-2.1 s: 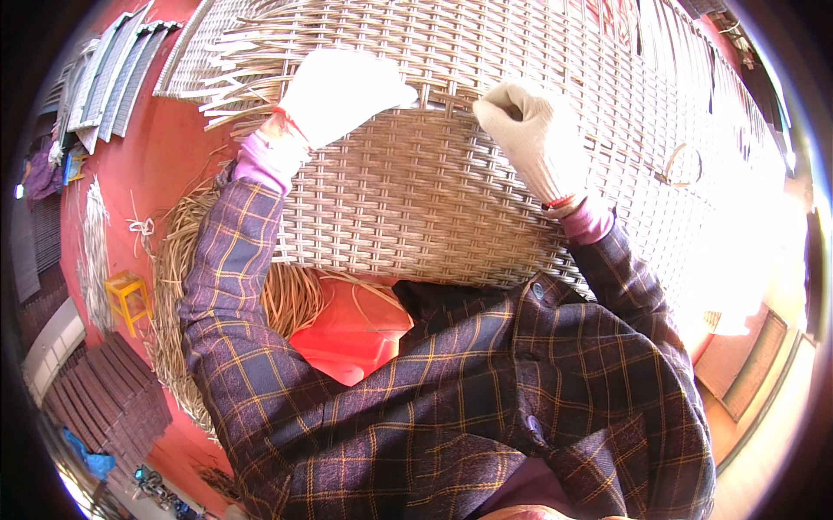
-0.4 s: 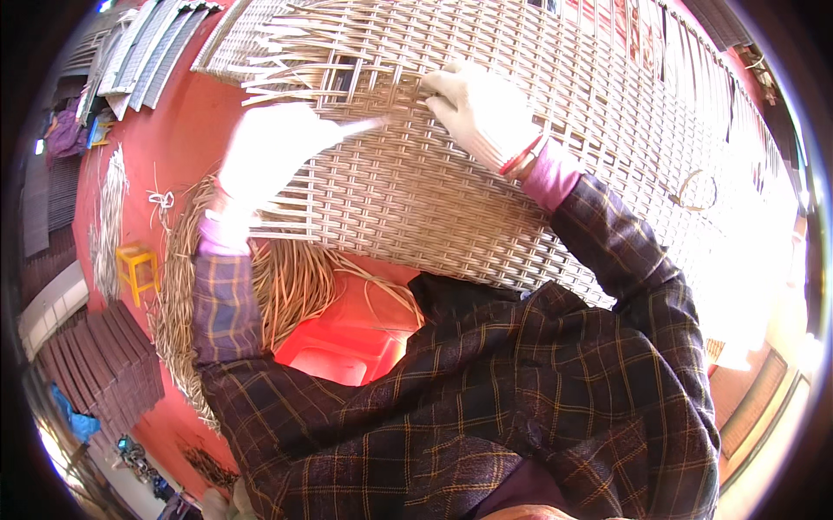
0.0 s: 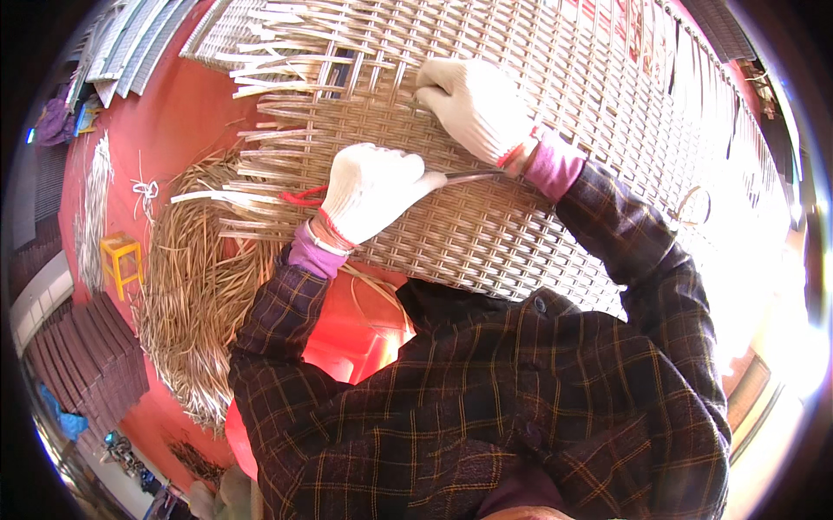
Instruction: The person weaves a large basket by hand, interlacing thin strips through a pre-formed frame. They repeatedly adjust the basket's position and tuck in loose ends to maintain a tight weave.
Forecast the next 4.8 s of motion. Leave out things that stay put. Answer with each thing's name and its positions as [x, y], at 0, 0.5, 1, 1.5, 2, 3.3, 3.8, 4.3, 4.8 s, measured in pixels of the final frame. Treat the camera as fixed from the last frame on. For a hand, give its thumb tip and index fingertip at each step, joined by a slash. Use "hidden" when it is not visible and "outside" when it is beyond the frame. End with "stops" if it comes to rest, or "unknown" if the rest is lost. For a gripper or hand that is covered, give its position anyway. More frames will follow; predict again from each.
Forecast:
red-handled scissors: [436, 181] [442, 183] [392, 190] stops
thin beige wicker strip: [416, 95] [378, 90] [447, 104] [410, 89] [572, 149] [578, 151] [558, 143] [495, 113] [365, 77]
left hand: [433, 182]/[409, 182] [426, 177]/[409, 173] [400, 103]/[398, 96] [404, 91]/[383, 100] [361, 73]/[368, 80] [354, 64]/[351, 77] [362, 83]/[374, 73] [318, 95]/[334, 86] [326, 76]/[344, 59]
right hand: [416, 93]/[417, 88] [387, 90]/[386, 84] [465, 104]/[475, 114] [428, 92]/[421, 93] [667, 218]/[665, 202] [698, 224]/[687, 214] [671, 252]/[680, 270] [687, 182]/[685, 169] [380, 80]/[387, 89]

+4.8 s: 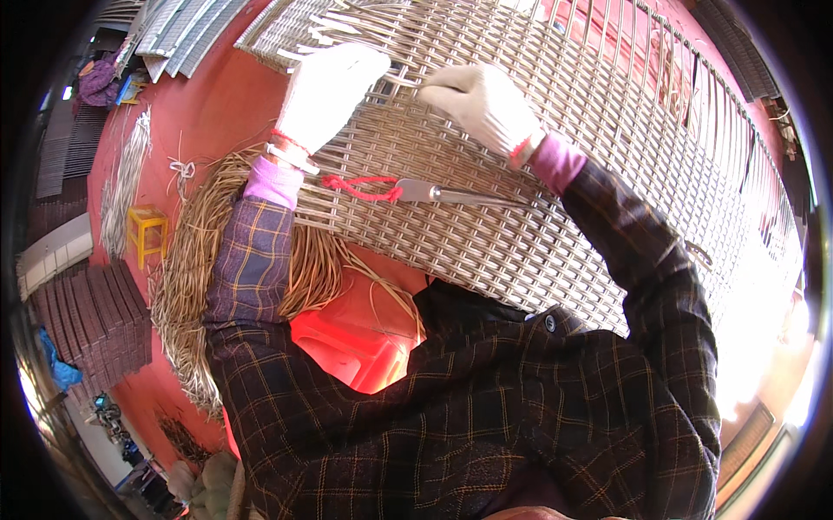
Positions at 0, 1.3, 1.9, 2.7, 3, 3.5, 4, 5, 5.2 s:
thin beige wicker strip: [410, 88] [463, 98] [433, 102] [373, 77] [355, 52] [359, 66] [324, 92] hidden hidden
left hand: [377, 84]/[394, 70] [398, 111]/[383, 109] [324, 94]/[331, 84] [364, 74]/[368, 54] [331, 62]/[340, 50] [323, 61]/[316, 61] [306, 93]/[301, 98] [455, 70]/[479, 61] [451, 72]/[474, 65]
right hand: [424, 92]/[428, 102] [540, 111]/[534, 99] [555, 117]/[546, 97] [386, 77]/[376, 79] [361, 81]/[364, 79] [420, 109]/[426, 96] [628, 198]/[641, 172] [559, 144]/[559, 120] [549, 135]/[542, 116]

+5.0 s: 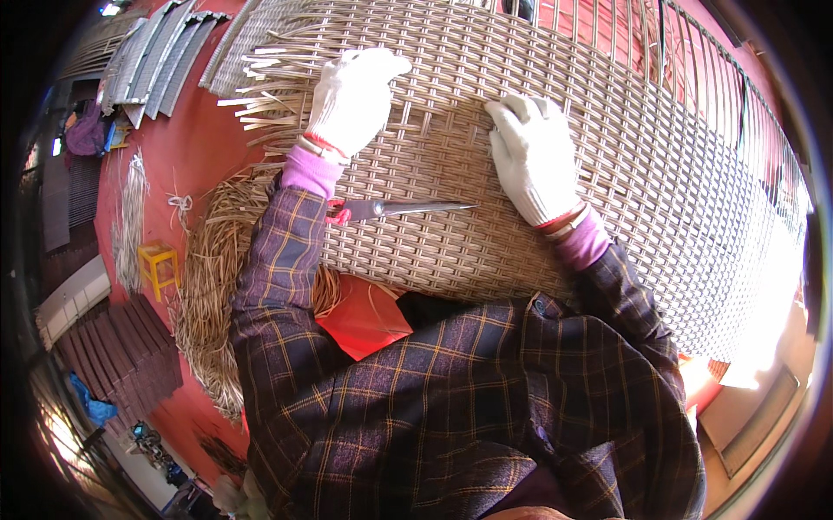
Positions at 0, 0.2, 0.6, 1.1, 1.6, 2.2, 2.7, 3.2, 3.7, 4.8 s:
left hand: [378, 79]/[402, 62] [378, 80]/[402, 66] [379, 97]/[394, 91] [478, 114]/[505, 104] [675, 192]/[677, 189] [665, 181]/[670, 184] [696, 200]/[704, 193] [702, 192]/[707, 194] [695, 179]/[699, 179] [712, 146]/[700, 129]
right hand: [500, 130]/[494, 105] [490, 122]/[477, 104] [481, 136]/[471, 118] [534, 203]/[526, 183] [709, 238]/[713, 220] [686, 227]/[689, 208] [721, 234]/[724, 216] [725, 230]/[728, 211] [719, 201]/[721, 182] [721, 154]/[719, 149]

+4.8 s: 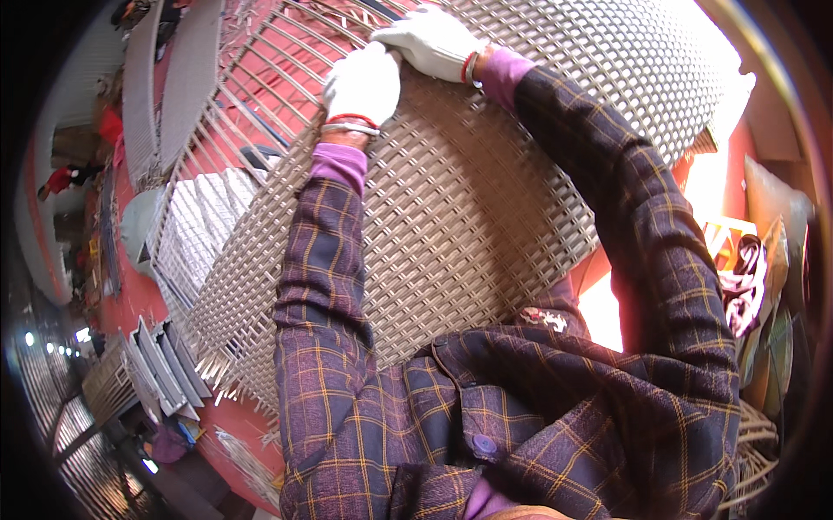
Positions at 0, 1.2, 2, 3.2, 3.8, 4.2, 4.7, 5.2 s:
left hand: [393, 54]/[378, 58] [329, 226]/[336, 209] [322, 207]/[328, 191] [245, 288]/[250, 272] [272, 288]/[273, 274] [282, 285]/[280, 267] [288, 280]/[287, 263] [245, 362]/[233, 361]
right hand: [398, 49]/[394, 48] [383, 194]/[373, 185] [381, 159]/[355, 157] [300, 258]/[284, 257] [305, 259]/[293, 261] [323, 259]/[303, 261] [343, 271]/[327, 273] [418, 313]/[402, 317]

